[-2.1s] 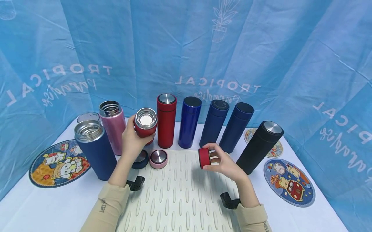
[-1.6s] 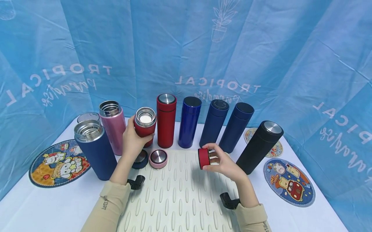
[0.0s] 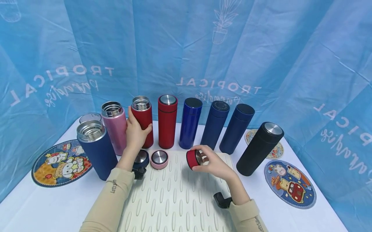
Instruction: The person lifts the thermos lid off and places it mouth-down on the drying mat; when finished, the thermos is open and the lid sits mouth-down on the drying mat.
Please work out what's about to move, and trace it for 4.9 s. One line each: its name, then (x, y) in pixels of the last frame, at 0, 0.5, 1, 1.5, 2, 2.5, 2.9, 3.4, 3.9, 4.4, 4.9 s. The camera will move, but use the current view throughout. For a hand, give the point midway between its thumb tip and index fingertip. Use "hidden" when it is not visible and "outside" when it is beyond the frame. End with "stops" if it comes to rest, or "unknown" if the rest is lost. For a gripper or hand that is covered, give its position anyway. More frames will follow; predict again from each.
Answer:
red lid with steel top: (195, 159) (181, 159) (177, 160) stops
right hand: (188, 158) (173, 158) (169, 158) (169, 159) (176, 151) (196, 149) (209, 150) (214, 153) (216, 155) (216, 156) unknown

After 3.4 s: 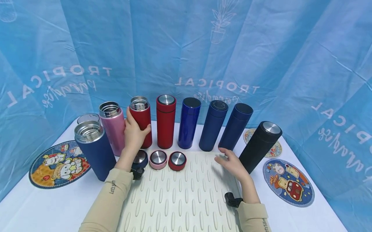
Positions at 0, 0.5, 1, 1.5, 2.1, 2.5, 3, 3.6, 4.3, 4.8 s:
red thermos body: (166, 126) (166, 126) (166, 126) (166, 126) (166, 126) (166, 127) (166, 122) (162, 128) (164, 139) (160, 145)
red lid with steel top: (166, 103) (166, 103) (166, 103) (166, 103) (166, 103) (167, 106) (163, 102) (170, 115) (181, 129) (191, 141)
left hand: (136, 116) (137, 119) (155, 123) (161, 119) (161, 118) (162, 119) (161, 115) (160, 126) (162, 137) (168, 143)

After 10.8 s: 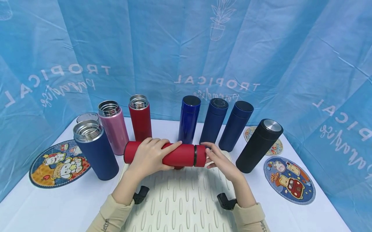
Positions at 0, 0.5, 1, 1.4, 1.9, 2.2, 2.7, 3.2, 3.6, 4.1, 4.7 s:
red lid with steel top: (201, 156) (201, 156) (201, 155) (202, 156) (201, 156) (201, 155) (202, 157) (203, 157) (203, 156) (207, 155) (210, 153)
right hand: (199, 146) (198, 151) (197, 153) (199, 145) (198, 150) (197, 151) (199, 146) (198, 150) (197, 153) (202, 154) (206, 152)

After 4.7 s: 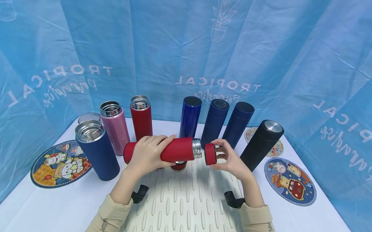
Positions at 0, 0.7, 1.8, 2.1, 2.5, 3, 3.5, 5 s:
red thermos body: (162, 151) (164, 125) (168, 127) (168, 125) (168, 123) hidden hidden (167, 123)
red lid with steel top: (210, 154) (209, 155) (207, 155) (207, 155) (206, 155) (205, 155) (201, 156) (196, 160)
left hand: (171, 150) (162, 121) (164, 122) (164, 120) (162, 117) unknown
right hand: (207, 153) (205, 154) (204, 155) (204, 154) (203, 155) (202, 155) (194, 155) (190, 160)

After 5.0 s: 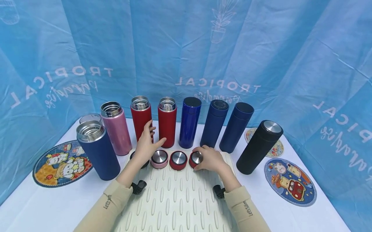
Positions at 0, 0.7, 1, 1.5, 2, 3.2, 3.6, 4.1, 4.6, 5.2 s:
glossy blue thermos: (189, 123) (189, 123) (189, 123) (189, 123) (189, 123) (190, 121) (196, 121) (196, 130) (201, 147) (201, 153)
left hand: (155, 129) (146, 145) (144, 147) (143, 149) stops
right hand: (189, 160) (190, 160) (189, 159) (188, 136) (188, 119) (186, 118) (192, 119) (193, 131) (192, 146) (189, 152)

